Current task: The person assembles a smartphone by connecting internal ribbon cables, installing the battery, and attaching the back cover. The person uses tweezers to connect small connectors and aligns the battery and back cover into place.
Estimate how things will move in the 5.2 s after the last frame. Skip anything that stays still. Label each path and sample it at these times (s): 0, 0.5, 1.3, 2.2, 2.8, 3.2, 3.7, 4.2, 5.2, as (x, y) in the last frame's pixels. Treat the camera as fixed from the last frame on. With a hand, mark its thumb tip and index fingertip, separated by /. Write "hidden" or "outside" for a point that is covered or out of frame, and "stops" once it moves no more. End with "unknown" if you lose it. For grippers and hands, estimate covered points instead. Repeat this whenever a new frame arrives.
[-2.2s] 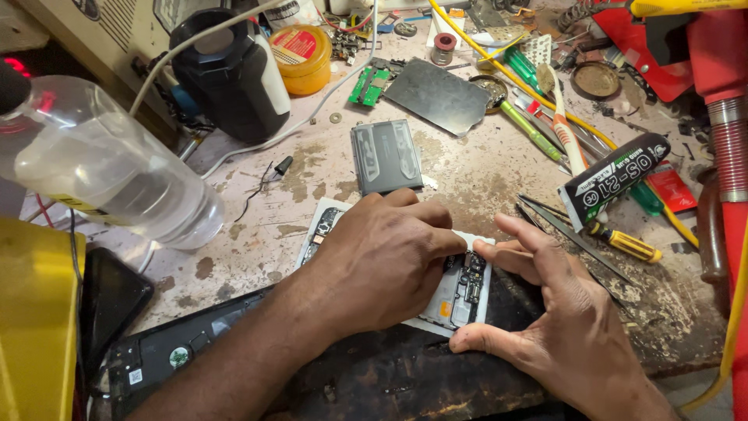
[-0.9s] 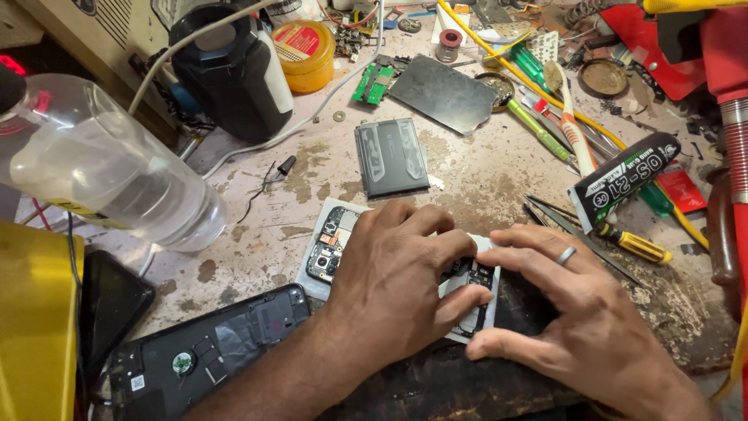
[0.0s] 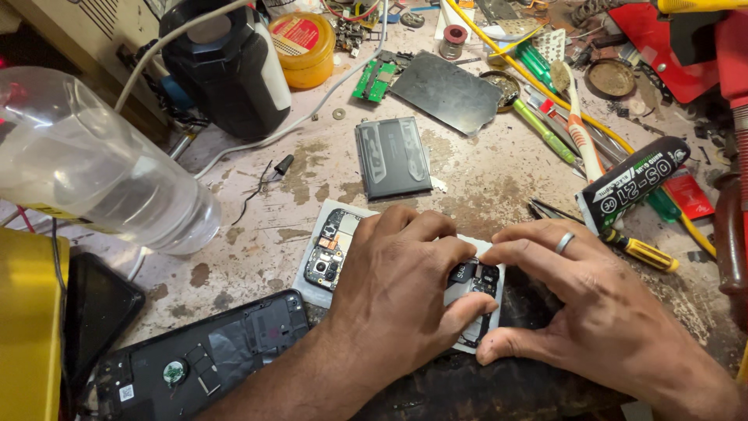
flat black phone battery: (393, 158) (393, 158) (393, 158) (393, 158) (393, 158) (393, 158) (393, 158) (393, 158) (391, 128)
long metal tweezers: (540, 214) (540, 214) (540, 214) (593, 217) (581, 218) (577, 217) (586, 219) hidden hidden
left hand: (487, 309)/(475, 256) (484, 308)/(471, 253) (482, 306)/(468, 256) (478, 294)/(461, 247) (478, 296)/(462, 245) (479, 296)/(465, 246) (481, 294)/(463, 246) (484, 298)/(472, 241) (360, 151)/(346, 133)
right hand: (478, 355)/(485, 255) (481, 361)/(490, 257) (563, 279)/(565, 243) (553, 224)/(553, 220) (539, 230)/(539, 221) (541, 226)/(541, 219) (545, 230)/(542, 221) (530, 251)/(538, 204) (380, 157)/(406, 98)

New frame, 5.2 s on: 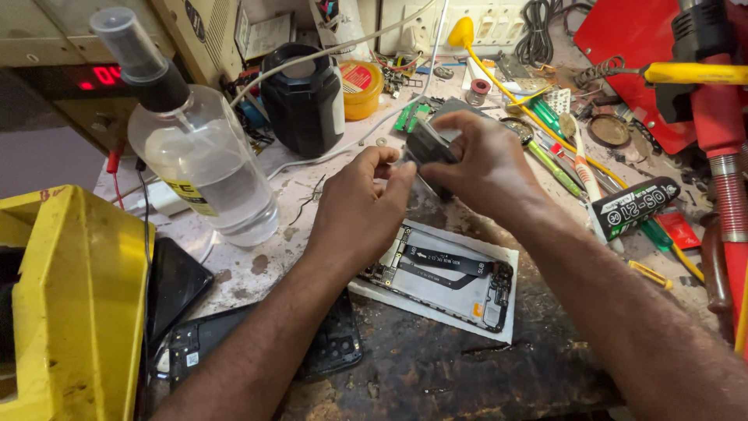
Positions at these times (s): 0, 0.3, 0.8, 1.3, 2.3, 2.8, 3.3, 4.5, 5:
flat black phone battery: (430, 152) (435, 177) (443, 170) (427, 192) (371, 200) (403, 262) (432, 267) (452, 280) (453, 279)
left hand: (410, 165)/(394, 154) (424, 168)/(416, 153) (425, 163)/(425, 147) (423, 173)/(418, 165) (350, 186)/(363, 163) (383, 259)/(387, 210) (415, 262)/(413, 214) (443, 276)/(427, 227) (440, 280)/(421, 221)
right hand: (419, 175)/(440, 132) (432, 213)/(433, 168) (474, 188)/(460, 179) (467, 201)/(461, 178) (436, 267)/(417, 232) (475, 257)/(463, 233) (478, 252)/(464, 226) (485, 341)/(510, 234) (490, 340)/(490, 302)

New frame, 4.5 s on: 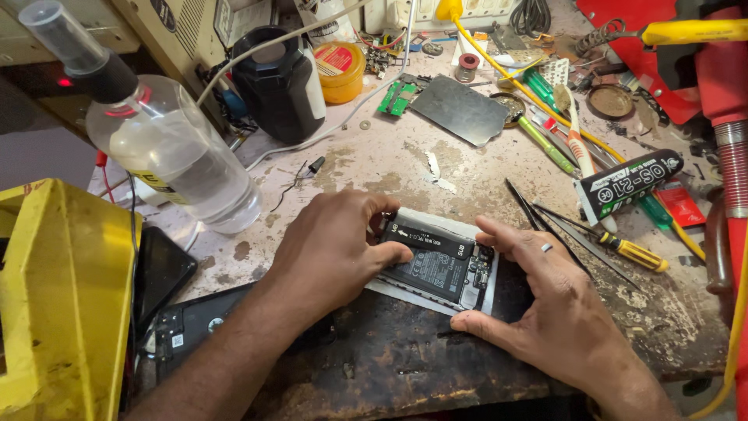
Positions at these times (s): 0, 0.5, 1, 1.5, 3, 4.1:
left hand: (411, 261)/(399, 210) (410, 265)/(392, 205) (371, 293)/(369, 207) (370, 282)/(383, 220) (375, 231)/(376, 205) (377, 228)/(375, 204)
right hand: (455, 325)/(480, 216) (459, 324)/(460, 286) (446, 323)/(445, 282) (460, 260)/(451, 231) (415, 249)/(393, 231) (425, 233)/(382, 235)

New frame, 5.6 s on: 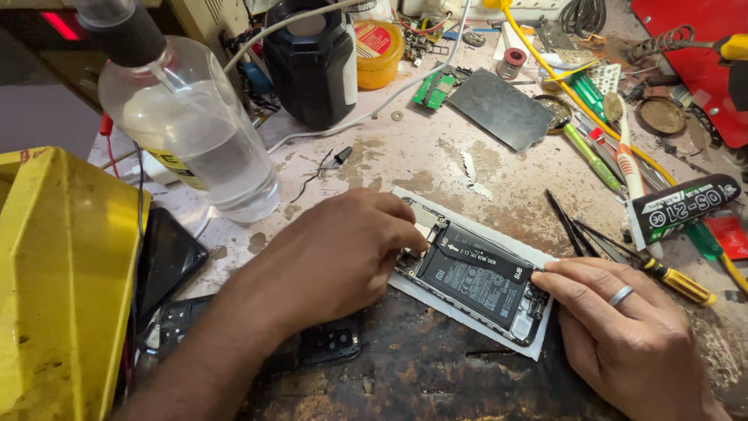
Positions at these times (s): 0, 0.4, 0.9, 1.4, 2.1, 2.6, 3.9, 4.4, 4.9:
left hand: (385, 262)/(417, 248) (393, 290)/(406, 252) (394, 266)/(425, 229) (398, 263)/(432, 225) (405, 278)/(426, 233) (407, 270)/(424, 236) (402, 276)/(416, 242) (397, 280)/(417, 243) (402, 270)/(420, 239)
right hand: (560, 301)/(544, 274) (562, 306)/(545, 277) (563, 307)/(546, 277) (574, 293)/(551, 269) (567, 298)/(542, 273) (561, 288)/(547, 259) (478, 247)/(445, 226) (471, 249)/(438, 228) (493, 227)/(455, 200)

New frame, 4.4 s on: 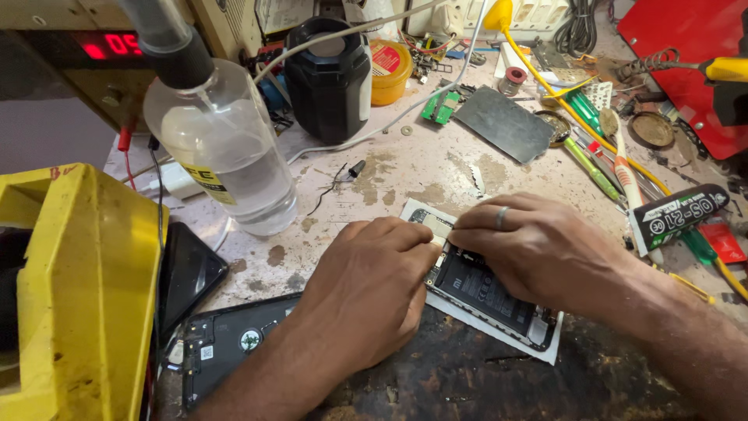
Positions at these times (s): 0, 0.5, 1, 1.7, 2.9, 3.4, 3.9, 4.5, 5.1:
open smartphone chassis with white backing sheet: (479, 278) (478, 273) (479, 278) (490, 275) (477, 275) (469, 263) (461, 255) (459, 254) (455, 253)
long metal tweezers: (575, 232) (575, 232) (575, 232) (575, 232) (575, 232) (657, 211) (609, 232) (586, 246) (593, 266)
left hand: (415, 286)/(433, 250) (421, 275)/(436, 246) (454, 288)/(455, 236) (459, 285)/(460, 232) (446, 327)/(490, 235) (522, 355)/(438, 204) (478, 359)/(475, 209) (482, 365)/(475, 219) (478, 361)/(483, 230)
right hand: (484, 255)/(452, 235) (507, 234)/(470, 208) (626, 307)/(622, 269) (581, 296)/(586, 292) (608, 290)/(629, 267) (611, 250)/(609, 219) (550, 233)/(546, 216) (523, 249)/(531, 236) (525, 268)/(534, 257)

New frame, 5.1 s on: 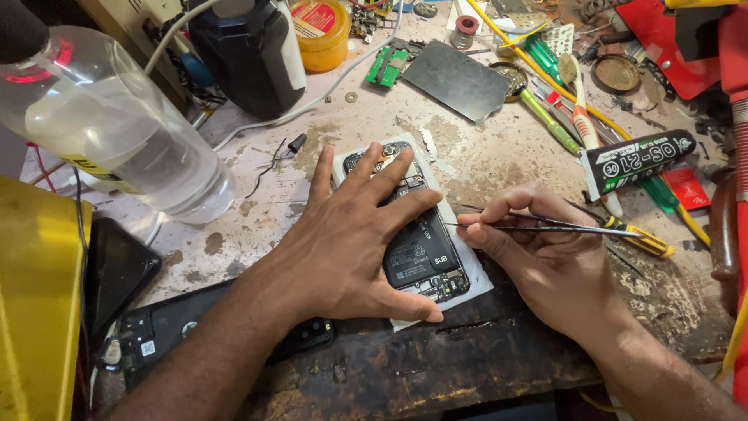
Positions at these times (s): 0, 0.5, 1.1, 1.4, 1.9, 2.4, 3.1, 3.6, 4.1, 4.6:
open smartphone chassis with white backing sheet: (404, 225) (407, 227) (408, 228) (409, 227) (406, 227) (406, 230) (408, 228) (410, 227) (418, 216) (418, 206)
long metal tweezers: (547, 226) (558, 251) (569, 281) (574, 304) (576, 305) (580, 306) (579, 299) (612, 302) (544, 313) (547, 266)
left hand: (431, 334)/(436, 198) (433, 325)/(437, 203) (433, 327)/(439, 202) (434, 330)/(441, 203) (447, 282)/(437, 203) (448, 282)/(434, 197) (454, 280)/(437, 197) (456, 279)/(440, 194) (470, 264)/(448, 183) (473, 244)/(453, 162)
right hand: (479, 234)/(487, 221) (490, 257)/(496, 242) (494, 279)/(505, 266) (498, 292)/(512, 279) (499, 294)/(511, 281) (499, 296)/(511, 280) (504, 294)/(512, 277) (524, 277)/(526, 257) (483, 307)/(509, 273) (505, 259)/(515, 225)

